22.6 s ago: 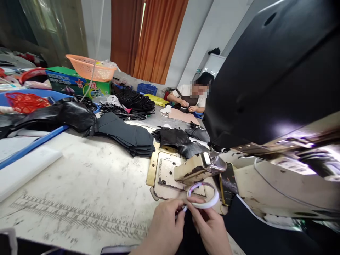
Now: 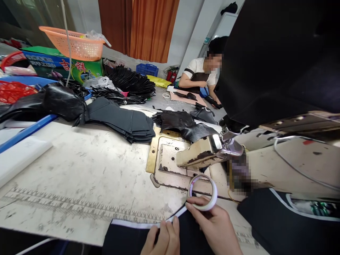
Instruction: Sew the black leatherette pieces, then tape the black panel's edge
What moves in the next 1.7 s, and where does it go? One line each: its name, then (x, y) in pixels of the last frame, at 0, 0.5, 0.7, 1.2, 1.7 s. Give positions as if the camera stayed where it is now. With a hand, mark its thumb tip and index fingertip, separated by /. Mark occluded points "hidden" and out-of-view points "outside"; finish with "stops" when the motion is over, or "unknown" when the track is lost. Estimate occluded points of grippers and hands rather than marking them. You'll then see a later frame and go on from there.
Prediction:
roll of white tape: (202, 193) (201, 193) (206, 192) (216, 190) (213, 189)
black fabric panel: hidden hidden (178, 234) (183, 232) (188, 229)
right hand: (187, 203)/(186, 201) (186, 201)/(184, 199) (193, 203)/(189, 200) (196, 190)/(194, 188) (196, 191)/(193, 189)

